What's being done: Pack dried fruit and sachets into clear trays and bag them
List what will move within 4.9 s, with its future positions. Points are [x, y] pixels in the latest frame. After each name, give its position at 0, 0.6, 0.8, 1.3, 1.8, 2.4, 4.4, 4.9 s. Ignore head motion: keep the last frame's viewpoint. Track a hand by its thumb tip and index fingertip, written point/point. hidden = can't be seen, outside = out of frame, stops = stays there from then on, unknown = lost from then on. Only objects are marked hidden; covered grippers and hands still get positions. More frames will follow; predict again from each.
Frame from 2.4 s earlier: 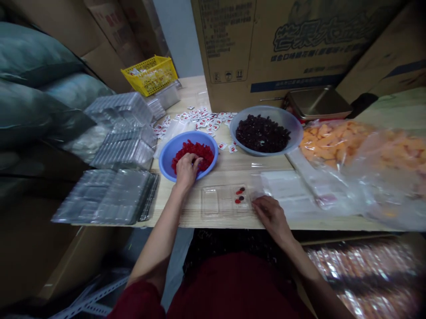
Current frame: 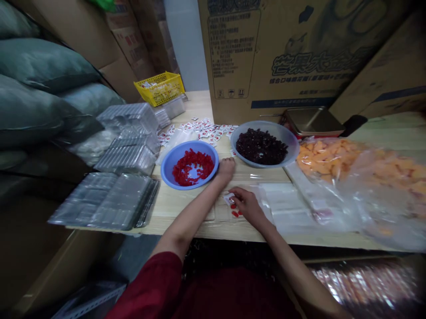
white and red sachet: [229, 198] [219, 194] [216, 196] [216, 196] [216, 196] [224, 199] [216, 197] [216, 197]
white and red sachet: hidden [217, 179] [215, 208] [218, 211] [215, 213] hidden [217, 214] [217, 214]
left hand: [228, 166]/[231, 163] [216, 183]/[217, 170] [210, 210]/[212, 197] [214, 210]/[219, 204] [215, 215]/[214, 207] [219, 199]/[221, 192] unknown
right hand: [234, 199]/[228, 195] [227, 204]/[220, 201] [228, 212]/[223, 206] [228, 223]/[221, 217] [228, 224]/[222, 218] [228, 222]/[222, 218] outside/[420, 207] unknown

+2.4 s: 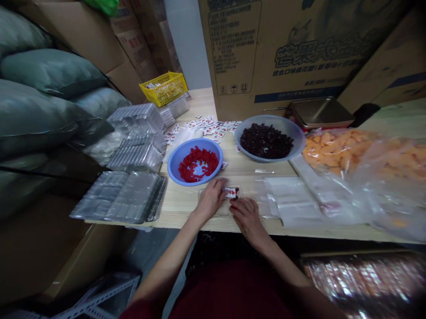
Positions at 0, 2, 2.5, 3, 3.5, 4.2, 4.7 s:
orange dried mango piece: hidden hidden hidden [424, 198] outside [233, 200] [208, 194]
orange dried mango piece: hidden hidden hidden outside outside [248, 200] [229, 195]
right hand: [235, 215]/[228, 211] outside unknown

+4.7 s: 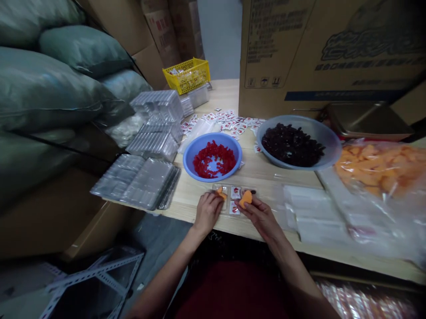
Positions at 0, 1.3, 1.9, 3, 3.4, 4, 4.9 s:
orange dried mango piece: [246, 198] [220, 206] [221, 206] [212, 207] stops
left hand: [222, 203]/[225, 202] [214, 206]/[220, 205] [218, 205]/[220, 206] [158, 188]/[160, 189] [159, 188]/[162, 190] [117, 201]/[121, 197] [157, 186]/[160, 189]
right hand: [247, 204]/[245, 196] [227, 204]/[221, 200] [223, 203]/[220, 207] [246, 205]/[242, 198] [243, 211]/[240, 205] [189, 214]/[188, 209] [191, 215]/[190, 213]

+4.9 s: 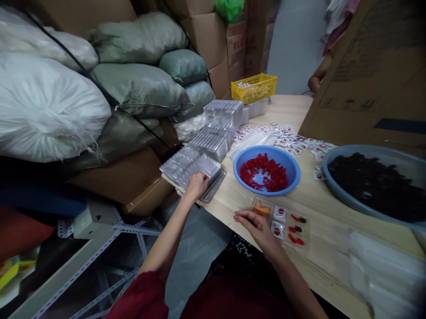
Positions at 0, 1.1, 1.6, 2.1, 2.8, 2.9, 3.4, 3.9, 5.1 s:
clear compartment tray: [279, 222] [279, 222] [279, 222] [279, 222] [277, 219] [274, 218] [282, 229] [290, 237] [278, 222]
clear plastic lid: hidden hidden [207, 184] [268, 221] [277, 218] [274, 217] [282, 228] [290, 236] [278, 221]
red dried fruit piece: [292, 229] [292, 229] [292, 229] [292, 228] [292, 227] [288, 226] [300, 236] [309, 240] [295, 222]
dark dried fruit piece: [298, 229] [298, 229] [298, 229] [298, 229] [297, 226] [292, 226] [304, 238] [312, 237] [299, 220]
red dried fruit pieces: [296, 240] [296, 240] [296, 240] [296, 240] [291, 235] [287, 235] [299, 249] [314, 251] [303, 231]
white and red sachet: [280, 214] [280, 214] [280, 214] [280, 214] [280, 210] [276, 209] [284, 217] [287, 223] [275, 212]
white and red sachet: [278, 230] [278, 230] [278, 230] [278, 230] [274, 226] [271, 225] [278, 237] [289, 248] [282, 231]
orange dried mango piece: [263, 208] [263, 208] [263, 208] [263, 208] [262, 207] [261, 207] [267, 213] [269, 225] [260, 217]
orange dried mango piece: [259, 214] [259, 214] [259, 214] [259, 214] [259, 217] [258, 216] [261, 223] [270, 242] [264, 233]
left hand: [208, 179]/[208, 182] [201, 178]/[205, 177] [197, 181]/[202, 167] [246, 220]/[244, 218] [257, 203]/[252, 196] [255, 201]/[253, 196] [263, 211]/[258, 205] [277, 237]/[275, 226] [268, 228]/[267, 217]
right hand: [239, 217]/[235, 215] [238, 213]/[235, 205] [217, 197]/[218, 191] [314, 258]/[289, 248] [300, 236]/[308, 227] [299, 237]/[304, 228] [313, 246]/[315, 239] [365, 268]/[362, 257] [393, 298]/[385, 294]

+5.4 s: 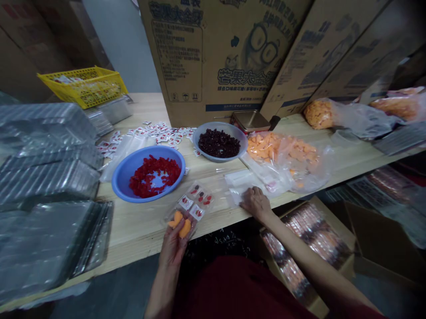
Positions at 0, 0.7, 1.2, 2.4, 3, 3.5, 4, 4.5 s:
clear compartment tray: [190, 209] [192, 207] [190, 207] [209, 193] [215, 194] [226, 202] [229, 203] [242, 199]
clear plastic lid: [190, 208] [192, 207] [190, 206] [209, 192] [215, 193] [226, 201] [229, 202] [243, 198]
clear plastic bag: [244, 184] [244, 184] [245, 186] [240, 185] [239, 186] [239, 189] [237, 191] [245, 191]
red dried fruit piece: [200, 198] [202, 197] [199, 197] [218, 185] hidden hidden hidden hidden
dark dried fruit piece: [202, 194] [203, 193] [201, 192] [219, 181] [223, 185] hidden hidden hidden
red dried fruit pieces: [207, 200] [209, 198] [206, 198] [224, 187] [229, 191] hidden hidden hidden
white and red sachet: [185, 202] [187, 201] [185, 200] [204, 187] [211, 189] [223, 193] [227, 195] hidden
white and red sachet: [196, 212] [198, 210] [197, 209] [215, 197] [220, 200] [232, 208] [235, 210] hidden
orange dried mango piece: [175, 219] [177, 217] [175, 217] [195, 201] [201, 201] [212, 206] [216, 207] [230, 201]
orange dried mango piece: [185, 229] [187, 227] [185, 226] [204, 210] [209, 211] [219, 216] [223, 218] [237, 215]
left hand: [185, 221]/[181, 213] [186, 220]/[183, 212] [185, 219]/[181, 211] [204, 203]/[200, 197] [212, 202]/[207, 197] [222, 207]/[217, 202] [227, 209]/[220, 201] [239, 202]/[235, 204]
right hand: [243, 202]/[248, 192] [248, 190]/[244, 190] [247, 199]/[248, 197] [242, 193]/[242, 192] [240, 187]/[245, 194] [243, 192]/[242, 196] [238, 185]/[237, 188] [241, 201]/[239, 205]

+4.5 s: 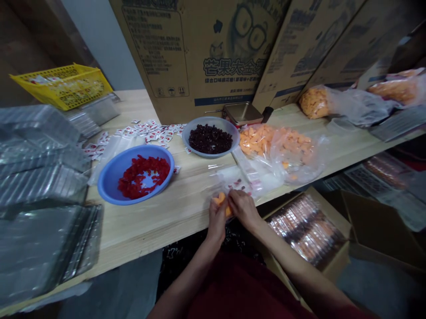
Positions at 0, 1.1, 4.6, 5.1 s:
clear compartment tray: [233, 195] [243, 187] hidden hidden
clear plastic lid: [233, 194] [243, 186] hidden hidden
clear plastic bag: [236, 187] [244, 184] hidden hidden
left hand: [228, 198]/[225, 200] [230, 205]/[230, 202] outside outside
right hand: [232, 197]/[230, 201] [243, 208]/[233, 195] unknown

